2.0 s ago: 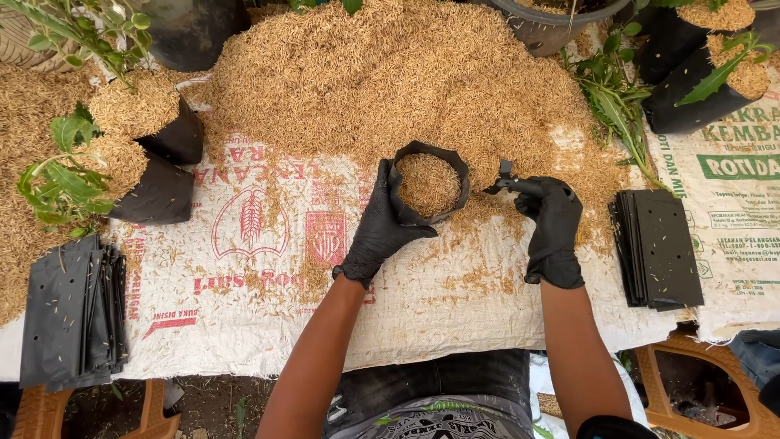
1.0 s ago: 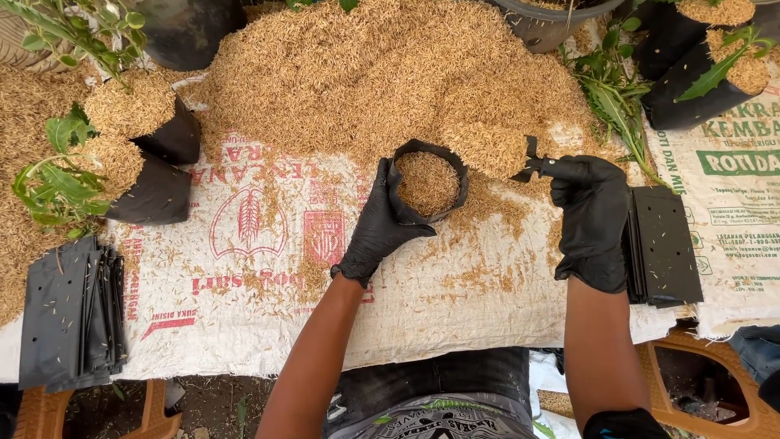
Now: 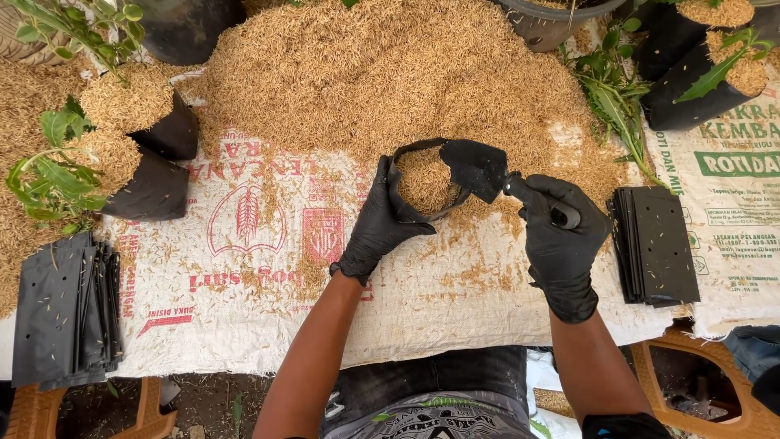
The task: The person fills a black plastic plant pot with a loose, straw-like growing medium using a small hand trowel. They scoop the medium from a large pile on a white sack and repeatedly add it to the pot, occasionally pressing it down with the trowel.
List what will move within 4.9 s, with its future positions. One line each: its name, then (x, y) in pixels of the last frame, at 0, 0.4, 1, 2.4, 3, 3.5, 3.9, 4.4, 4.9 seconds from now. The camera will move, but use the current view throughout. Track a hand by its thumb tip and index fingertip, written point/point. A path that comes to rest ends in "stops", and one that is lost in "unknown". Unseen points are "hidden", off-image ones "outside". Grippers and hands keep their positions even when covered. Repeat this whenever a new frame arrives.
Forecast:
small black hand trowel: (500, 180) (482, 189) (610, 185) (496, 177) (514, 176) (560, 128) (534, 146) (492, 156) (486, 155)
right hand: (531, 191)/(538, 180) (509, 196)/(515, 189) (653, 202)/(643, 183) (542, 173)/(532, 175) (565, 173)/(555, 170) (566, 206)/(539, 166) (540, 164)/(517, 159) (472, 157)/(479, 132) (476, 158)/(480, 141)

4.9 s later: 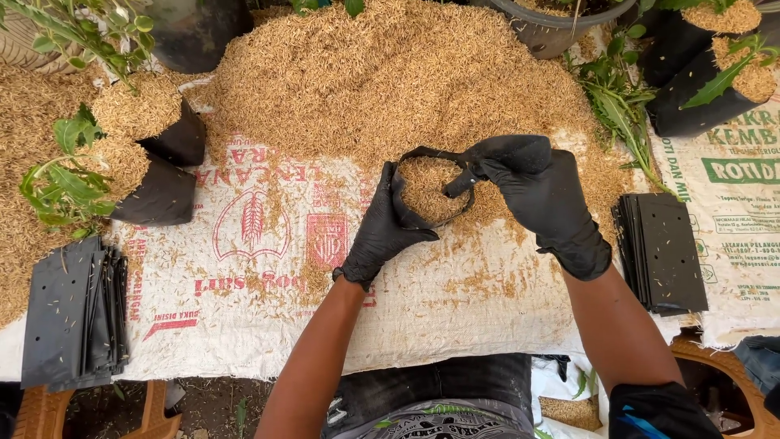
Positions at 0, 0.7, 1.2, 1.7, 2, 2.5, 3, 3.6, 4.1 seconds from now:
small black hand trowel: (487, 162) (474, 144) (455, 137) (440, 135) (423, 157) (431, 170) (457, 163) (431, 150) (428, 131)
left hand: (436, 239)/(385, 163) (435, 237)/(386, 161) (435, 236)/(386, 160) (437, 234)/(385, 158) (445, 236)/(392, 160) (452, 233)/(396, 154) (439, 235)/(389, 154) (433, 238)/(386, 160) (432, 232)/(389, 146)
right hand: (478, 165)/(482, 148) (466, 148)/(462, 125) (429, 133)/(440, 116) (432, 136)/(441, 132) (422, 155)/(424, 148) (420, 167)/(418, 160) (437, 162)/(441, 146) (409, 152)/(414, 137) (422, 134)/(421, 118)

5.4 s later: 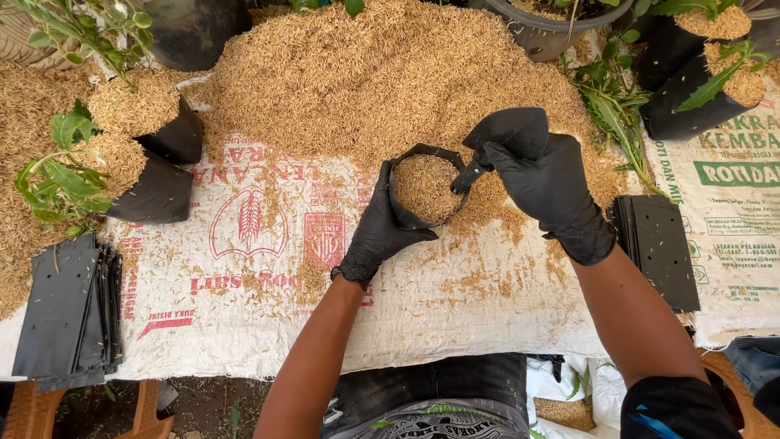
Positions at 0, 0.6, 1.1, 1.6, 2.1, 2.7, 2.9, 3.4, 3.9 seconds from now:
small black hand trowel: (495, 144) (470, 164) (420, 178) (439, 136) (428, 138) (448, 125) (447, 135) (537, 204) (530, 222)
left hand: (424, 234)/(387, 160) (429, 236)/(384, 158) (451, 223)/(403, 153) (433, 235)/(386, 153) (440, 238)/(388, 153) (443, 233)/(390, 151) (448, 233)/(396, 151) (440, 233)/(390, 152) (439, 237)/(391, 157)
right hand: (479, 139)/(485, 129) (453, 160)/(453, 143) (414, 177)/(407, 165) (434, 137)/(434, 126) (409, 140)/(409, 130) (444, 127)/(447, 122) (441, 140)/(443, 129) (529, 181)/(551, 178) (521, 247)/(552, 221)

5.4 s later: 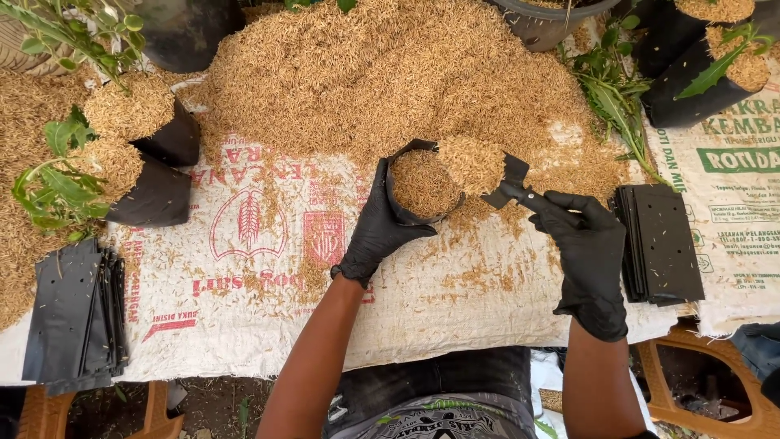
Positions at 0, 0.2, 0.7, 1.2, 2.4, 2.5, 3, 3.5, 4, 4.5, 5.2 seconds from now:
small black hand trowel: (507, 187) (488, 188) (474, 178) (538, 130) (456, 137) (458, 136) (459, 112) (535, 117) (458, 149) (522, 125) (507, 170)
right hand: (542, 211)/(553, 196) (512, 208)/(526, 193) (506, 204)/(520, 189) (499, 182)/(493, 149) (465, 119)/(448, 122) (463, 118)/(447, 120) (435, 109)/(431, 100) (474, 143)/(467, 127) (426, 162)/(428, 142) (488, 163)/(498, 149) (438, 200)/(424, 192)

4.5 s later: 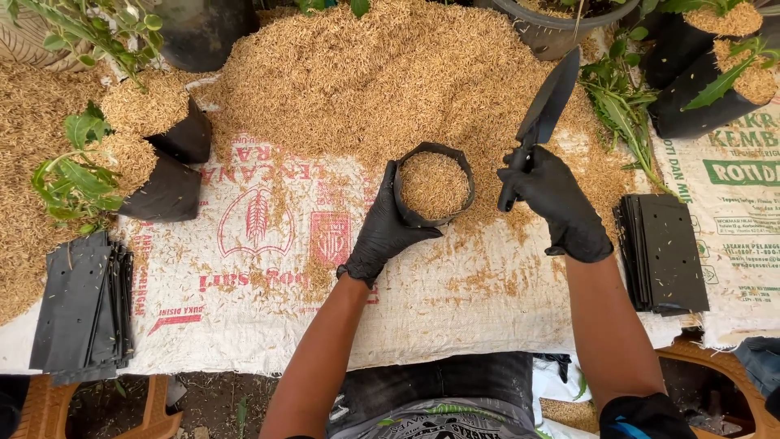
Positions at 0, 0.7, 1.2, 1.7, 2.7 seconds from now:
small black hand trowel: (531, 132) (517, 174) stops
left hand: (441, 239)/(391, 160) (436, 239)/(394, 162) (437, 235)/(394, 159) (445, 231)/(399, 153) (448, 226)/(419, 163)
right hand: (496, 168)/(507, 155) (447, 203)/(433, 195) (438, 189)/(431, 183) (432, 196)/(430, 195) (617, 113)/(623, 93)

